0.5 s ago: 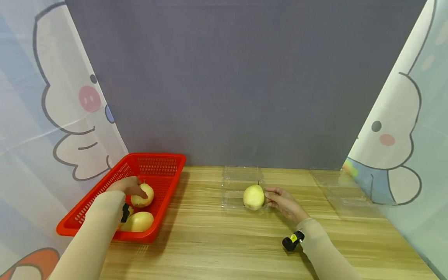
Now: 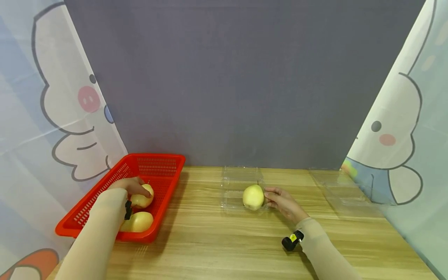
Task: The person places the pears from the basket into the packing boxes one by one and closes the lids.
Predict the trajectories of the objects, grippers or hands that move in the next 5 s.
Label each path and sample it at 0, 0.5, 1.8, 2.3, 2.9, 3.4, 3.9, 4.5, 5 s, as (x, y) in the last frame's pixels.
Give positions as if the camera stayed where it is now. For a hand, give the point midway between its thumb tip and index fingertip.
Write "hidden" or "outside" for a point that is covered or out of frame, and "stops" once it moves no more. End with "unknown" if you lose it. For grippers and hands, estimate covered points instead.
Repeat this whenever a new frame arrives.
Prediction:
yellow pear: (142, 195) (142, 195) (146, 189) (146, 185) (148, 181) (160, 178) (174, 179) (194, 181) (210, 183)
left hand: (141, 195) (141, 193) (146, 189) (146, 185) (149, 181) (163, 177) (178, 177) (197, 179) (214, 181)

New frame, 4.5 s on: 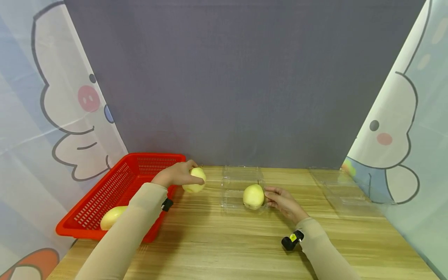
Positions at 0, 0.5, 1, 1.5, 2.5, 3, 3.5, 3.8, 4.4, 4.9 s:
yellow pear: (194, 180) (210, 183) (223, 185) (231, 188) (234, 192) stops
left hand: (198, 178) (214, 180) (228, 183) (236, 186) (239, 192) (239, 195) (239, 199) (239, 196) (236, 183) (227, 176)

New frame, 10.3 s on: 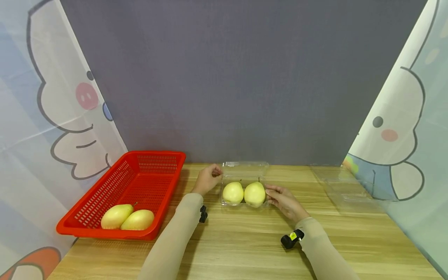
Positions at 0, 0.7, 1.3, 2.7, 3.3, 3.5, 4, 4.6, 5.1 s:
left hand: (221, 178) (220, 178) (221, 180) (220, 182) (220, 183) (220, 183) (220, 183) (222, 184) (220, 194)

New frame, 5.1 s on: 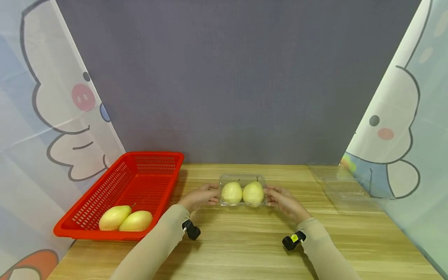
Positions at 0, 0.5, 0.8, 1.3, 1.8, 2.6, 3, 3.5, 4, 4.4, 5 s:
left hand: (219, 194) (220, 200) (221, 202) stops
right hand: (266, 191) (266, 191) (266, 192) (266, 192) (268, 196) (268, 208) stops

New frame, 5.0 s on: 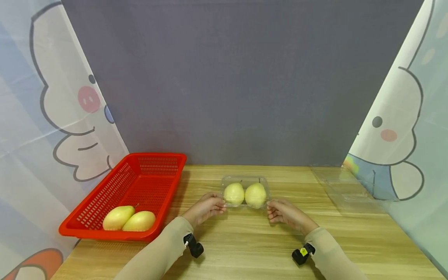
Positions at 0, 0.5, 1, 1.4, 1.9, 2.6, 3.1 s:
left hand: (223, 204) (223, 205) (221, 195) (230, 195) (234, 196) stops
right hand: (269, 211) (268, 211) (269, 211) (269, 211) (268, 210) (269, 198) (262, 200)

